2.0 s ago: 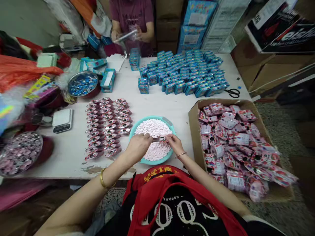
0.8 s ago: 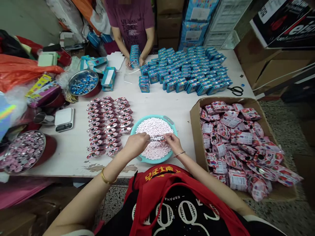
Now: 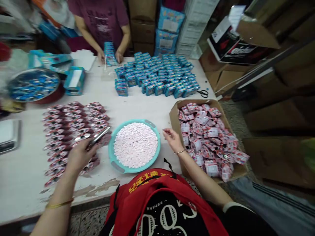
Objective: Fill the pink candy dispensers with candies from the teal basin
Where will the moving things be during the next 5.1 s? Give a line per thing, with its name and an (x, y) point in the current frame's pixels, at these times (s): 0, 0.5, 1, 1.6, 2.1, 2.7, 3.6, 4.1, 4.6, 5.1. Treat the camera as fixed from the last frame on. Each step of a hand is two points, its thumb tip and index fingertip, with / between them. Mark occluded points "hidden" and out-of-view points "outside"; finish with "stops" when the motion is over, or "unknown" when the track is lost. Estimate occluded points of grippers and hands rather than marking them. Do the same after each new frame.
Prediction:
metal scoop: (99, 136) (106, 137) (138, 150) (140, 144) (140, 142) (140, 146) (138, 143) (98, 143) (105, 145) (127, 155)
pink candy dispenser pouch: hidden hidden (180, 136) (151, 142) (151, 142) (160, 140) (145, 148) (99, 150) (104, 145) (104, 149)
pink candy dispenser pouch: hidden hidden hidden hidden hidden hidden hidden hidden (195, 142) (177, 141)
left hand: (101, 144)/(98, 139) (107, 143)/(103, 138) (139, 150)/(138, 149) (134, 149)/(134, 147) (130, 147)/(130, 147) (140, 147)/(139, 145) (135, 151)/(133, 144) (101, 152)/(97, 146) (108, 149)/(101, 143) (124, 158)/(123, 157)
right hand: (166, 133)/(164, 131) (189, 133)/(201, 125) (185, 132)/(185, 132) (154, 138)/(156, 138) (153, 138)/(154, 139) (165, 136)/(165, 137) (149, 140)/(150, 142) (170, 132)/(170, 131) (191, 145)/(197, 142) (182, 138)/(174, 136)

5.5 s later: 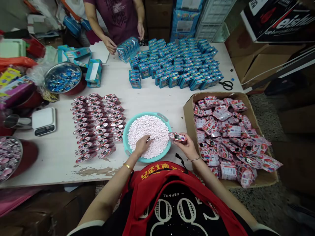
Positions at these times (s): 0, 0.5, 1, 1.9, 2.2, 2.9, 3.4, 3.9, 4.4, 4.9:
metal scoop: (150, 139) (151, 138) (145, 133) (151, 136) (150, 138) hidden hidden (114, 137) (142, 145) (150, 141)
pink candy dispenser pouch: (178, 137) (163, 138) (163, 137) (162, 136) (158, 138) hidden hidden (117, 140) (116, 143) (116, 143)
pink candy dispenser pouch: hidden hidden hidden hidden hidden (199, 135) (191, 138) (181, 141) (178, 140) (176, 135)
left hand: (151, 139)/(151, 137) (145, 141)/(145, 140) (138, 138)/(138, 137) (143, 140)/(144, 138) (142, 139)/(143, 142) unknown
right hand: (174, 141)/(178, 135) (163, 141)/(161, 134) (164, 140)/(163, 134) (165, 139)/(162, 132) (160, 140)/(158, 134) (200, 140)/(200, 132) (218, 110)/(218, 103) (183, 142)/(177, 137) (179, 141)/(180, 135) (174, 139)/(178, 133)

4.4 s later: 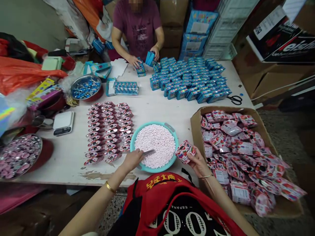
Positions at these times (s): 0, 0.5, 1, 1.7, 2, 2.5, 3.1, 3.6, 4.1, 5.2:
metal scoop: (148, 153) (157, 150) (160, 146) (150, 145) (159, 147) (158, 146) (167, 150) (141, 151) (126, 151) (158, 149)
pink candy dispenser pouch: (186, 151) (184, 146) (172, 148) (180, 145) (182, 144) (171, 147) (164, 155) (137, 157) (122, 156) (124, 155)
pink candy dispenser pouch: hidden hidden hidden hidden hidden hidden hidden (213, 152) (220, 148) (180, 145)
left hand: (143, 156)/(143, 155) (157, 151)/(158, 149) (153, 150)/(153, 148) (148, 147)/(149, 146) (160, 148)/(161, 145) (153, 148)/(152, 147) (161, 157)/(162, 148) (135, 160)/(134, 155) (124, 159)/(122, 157) (153, 152)/(153, 149)
right hand: (187, 153)/(188, 147) (182, 150)/(185, 144) (173, 151)/(172, 145) (179, 148)/(181, 144) (182, 147)/(184, 143) (174, 150)/(173, 145) (165, 156)/(163, 153) (210, 159)/(206, 146) (219, 145)/(227, 142) (186, 145)/(187, 145)

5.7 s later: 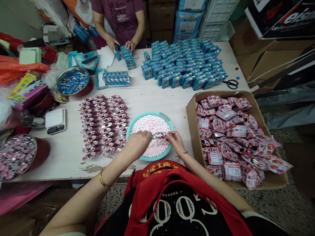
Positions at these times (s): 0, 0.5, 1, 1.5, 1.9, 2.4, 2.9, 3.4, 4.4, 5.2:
metal scoop: (156, 136) (145, 135) (154, 136) (157, 135) (158, 138) (118, 156) (120, 150) (156, 139) (168, 138) (168, 138)
teal basin of candies: (150, 136) (150, 136) (150, 136) (150, 136) (150, 136) (152, 137) (170, 138) (173, 136) stops
pink candy dispenser pouch: (164, 136) (174, 130) (173, 131) (165, 136) (156, 146) (116, 162) (122, 153) (126, 151) stops
pink candy dispenser pouch: hidden hidden hidden hidden hidden hidden hidden hidden (218, 147) (177, 137)
left hand: (150, 139)/(149, 139) (143, 138)/(144, 136) (149, 139)/(149, 136) (148, 136)/(150, 138) (153, 150)/(151, 138) (117, 163)/(116, 157) (122, 158)/(117, 152) (152, 141)/(151, 139) (170, 139)/(169, 136) (164, 141)/(165, 138)
right hand: (167, 134)/(169, 133) (180, 130)/(181, 130) (179, 131)/(181, 131) (166, 133)/(168, 133) (159, 140)/(159, 140) (168, 128)/(171, 128) (188, 138)/(188, 141) (229, 125)/(235, 120) (213, 149)/(215, 145) (179, 141)/(176, 135)

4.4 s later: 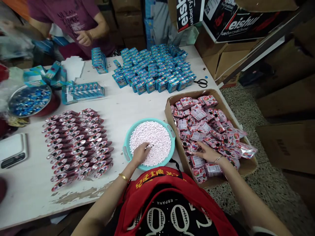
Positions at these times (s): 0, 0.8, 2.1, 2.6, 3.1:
pink candy dispenser pouch: (195, 147) (155, 145) (166, 142) (158, 145) (155, 145)
left hand: (151, 147)/(150, 144) (140, 153)/(141, 149) (148, 148)/(148, 145) (137, 152)/(139, 147) (138, 150)/(139, 150)
right hand: (191, 151)/(193, 146) (158, 149)/(154, 143) (163, 143)/(165, 139) (160, 148)/(157, 142) (157, 149)/(154, 143)

